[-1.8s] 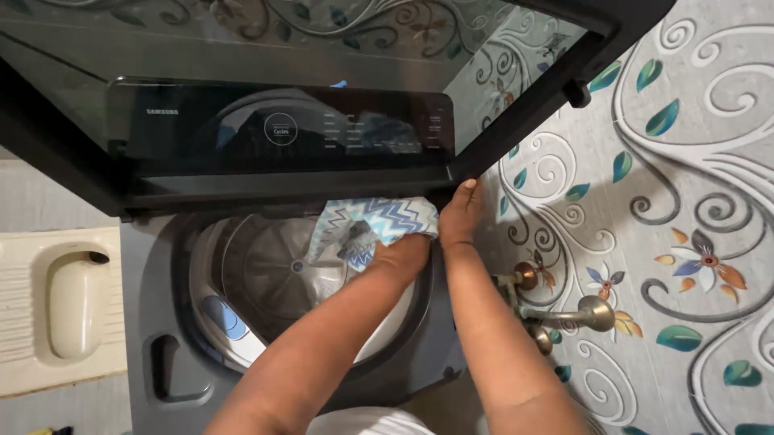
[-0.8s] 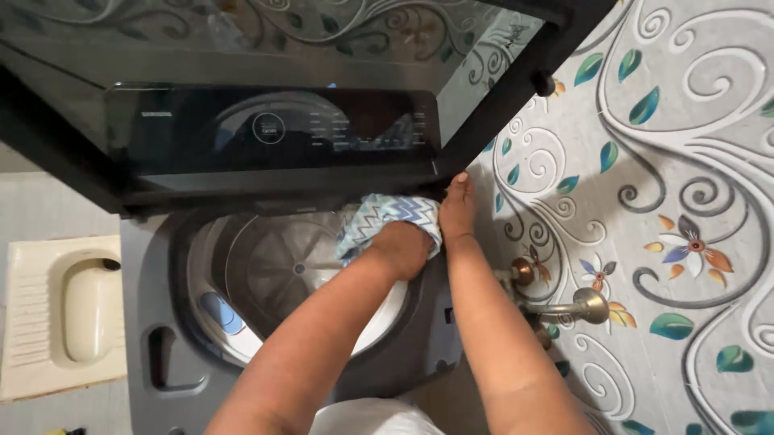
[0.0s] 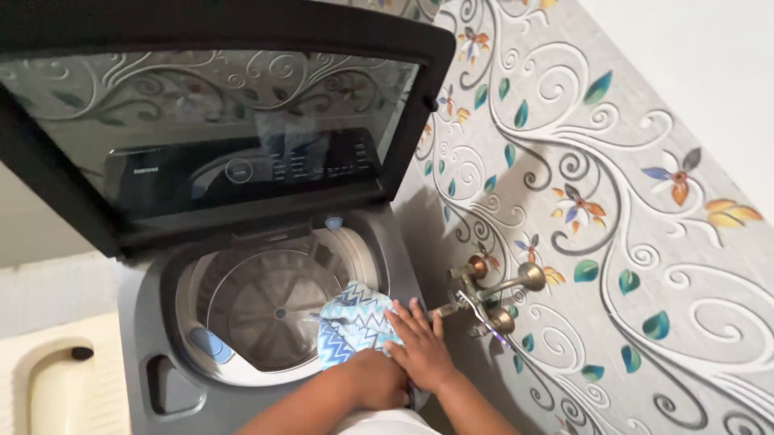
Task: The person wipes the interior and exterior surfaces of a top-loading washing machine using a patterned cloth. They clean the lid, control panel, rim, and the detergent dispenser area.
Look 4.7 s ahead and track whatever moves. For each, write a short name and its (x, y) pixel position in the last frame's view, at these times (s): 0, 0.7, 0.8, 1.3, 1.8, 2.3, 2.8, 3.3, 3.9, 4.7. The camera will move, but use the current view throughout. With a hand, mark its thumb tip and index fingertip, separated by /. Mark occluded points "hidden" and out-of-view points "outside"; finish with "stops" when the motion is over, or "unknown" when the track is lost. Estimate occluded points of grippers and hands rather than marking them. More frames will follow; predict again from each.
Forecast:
blue and white zigzag cloth: (357, 324) (359, 238) (358, 241) (383, 299) (363, 253) (374, 252) (385, 293) (375, 344) (381, 268) (379, 335)
left hand: (400, 402)/(400, 393) (126, 395)/(112, 379) (129, 387)/(114, 371) (162, 309)/(96, 307) (164, 307)/(98, 309) (165, 310)/(90, 317) (181, 304)/(112, 311) (180, 308)/(106, 313) (180, 310)/(109, 315) (175, 313)/(89, 320)
right hand: (391, 345)/(390, 313) (383, 215)/(393, 202) (383, 222)/(390, 211) (414, 297)/(421, 280) (353, 228)/(382, 198) (368, 218)/(370, 211) (384, 284)/(407, 248) (369, 352)/(381, 315) (379, 252)/(406, 220) (378, 326)/(382, 291)

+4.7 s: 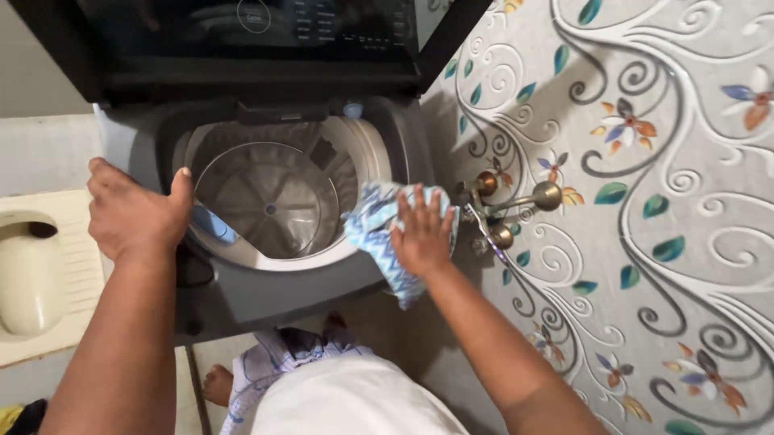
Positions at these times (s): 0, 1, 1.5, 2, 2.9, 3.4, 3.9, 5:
blue and white zigzag cloth: (393, 236) (379, 259) (352, 282) (271, 285) (379, 258) (273, 278) (332, 281) (319, 273)
left hand: (185, 174)/(84, 163) (179, 177)/(89, 166) (169, 173)/(98, 168) (160, 171)/(100, 167) (165, 172)/(95, 166) (166, 171)/(95, 167) (161, 174)/(87, 167) (159, 174)/(74, 170)
right hand: (392, 228)/(403, 193) (383, 295)/(365, 249) (335, 321)/(323, 271) (234, 336)/(249, 272) (364, 275)/(369, 244) (220, 273)/(244, 261) (314, 313)/(304, 273) (273, 285)/(290, 270)

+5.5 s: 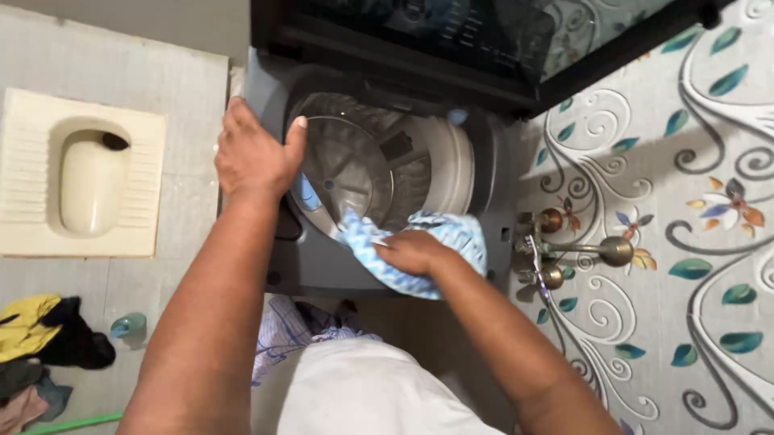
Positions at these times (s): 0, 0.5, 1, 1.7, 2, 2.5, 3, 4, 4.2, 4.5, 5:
blue and white zigzag cloth: (417, 251) (345, 238) (453, 257) (432, 258) (428, 256) (387, 250) (348, 245) (311, 144) (312, 204) (310, 181) (306, 125)
left hand: (301, 122)/(231, 99) (305, 122)/(232, 98) (306, 123)/(246, 99) (309, 114)/(250, 94) (258, 162)/(241, 144) (399, 295)/(362, 267) (364, 237)/(308, 218) (318, 153)/(288, 101) (309, 232)/(283, 183) (319, 186)/(292, 146) (317, 113)/(304, 67)
right hand: (377, 246)/(383, 244) (289, 220)/(312, 215) (413, 293)/(417, 258) (398, 274)/(400, 241) (378, 285)/(399, 236) (363, 278)/(356, 223) (514, 217)/(535, 189) (515, 216)/(537, 200) stops

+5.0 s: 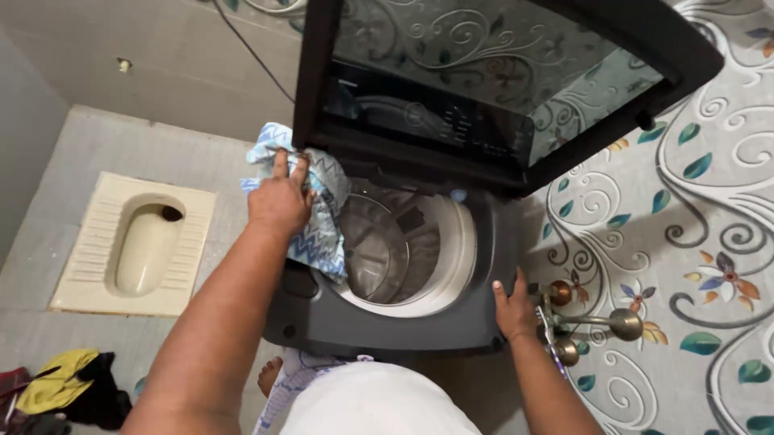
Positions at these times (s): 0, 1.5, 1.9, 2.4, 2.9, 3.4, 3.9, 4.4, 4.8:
blue and white zigzag cloth: (302, 203) (302, 191) (302, 188) (295, 271) (302, 274) (308, 284) (302, 288) (304, 192) (307, 189)
left hand: (312, 194)/(304, 157) (304, 168)/(273, 163) (290, 167)/(274, 151) (275, 292)/(250, 267) (320, 300)/(293, 276) (331, 315)/(299, 280) (306, 312)/(279, 274) (318, 201)/(268, 160) (311, 185)/(273, 150)

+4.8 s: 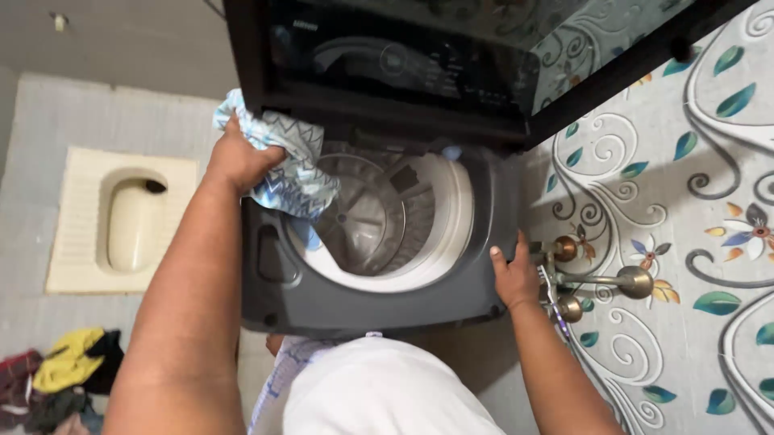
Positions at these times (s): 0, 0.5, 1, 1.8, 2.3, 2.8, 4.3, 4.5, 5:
blue and white zigzag cloth: (281, 160) (286, 265) (278, 249) (253, 196) (231, 313) (205, 319) (300, 247) (365, 282) (430, 281)
left hand: (283, 156)/(238, 117) (265, 299)/(249, 260) (248, 243)/(264, 239) (248, 228)/(240, 209) (209, 356)/(219, 358) (234, 314)/(226, 324) (345, 286)/(332, 277) (400, 301)/(389, 291) (439, 324)/(438, 312)

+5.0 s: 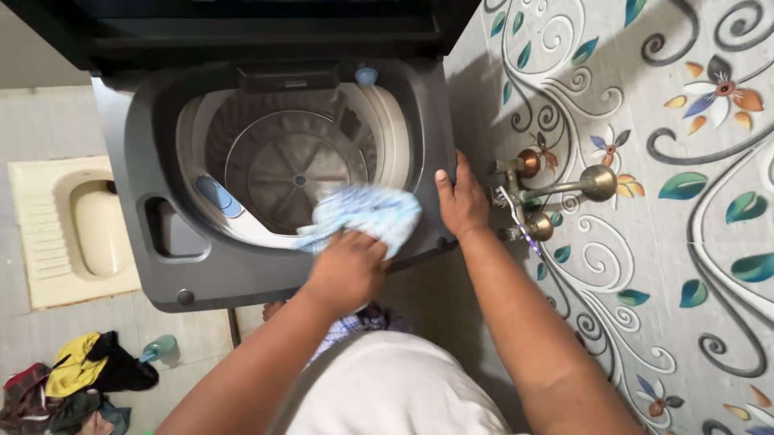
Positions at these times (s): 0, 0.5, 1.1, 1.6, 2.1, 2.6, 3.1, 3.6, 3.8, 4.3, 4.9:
blue and white zigzag cloth: (363, 222) (260, 241) (352, 239) (164, 235) (196, 253) (222, 264) (227, 268) (369, 259) (376, 262) (390, 244) (424, 180)
left hand: (380, 265)/(378, 254) (317, 279)/(301, 248) (350, 293)/(366, 269) (252, 298)/(207, 249) (297, 313)/(243, 265) (301, 313)/(268, 277) (302, 307)/(269, 270) (406, 325)/(396, 284) (419, 331)/(410, 287) (254, 278)/(245, 261) (176, 154)/(103, 140)
right hand: (439, 173)/(459, 150) (442, 173)/(460, 149) (443, 174)/(458, 154) (441, 174)/(459, 152) (437, 172)/(452, 150) (426, 168)/(444, 147) (428, 168)/(445, 148) (427, 176)/(451, 148) (416, 234)/(423, 205) (395, 236)/(401, 204) (421, 173)/(464, 149)

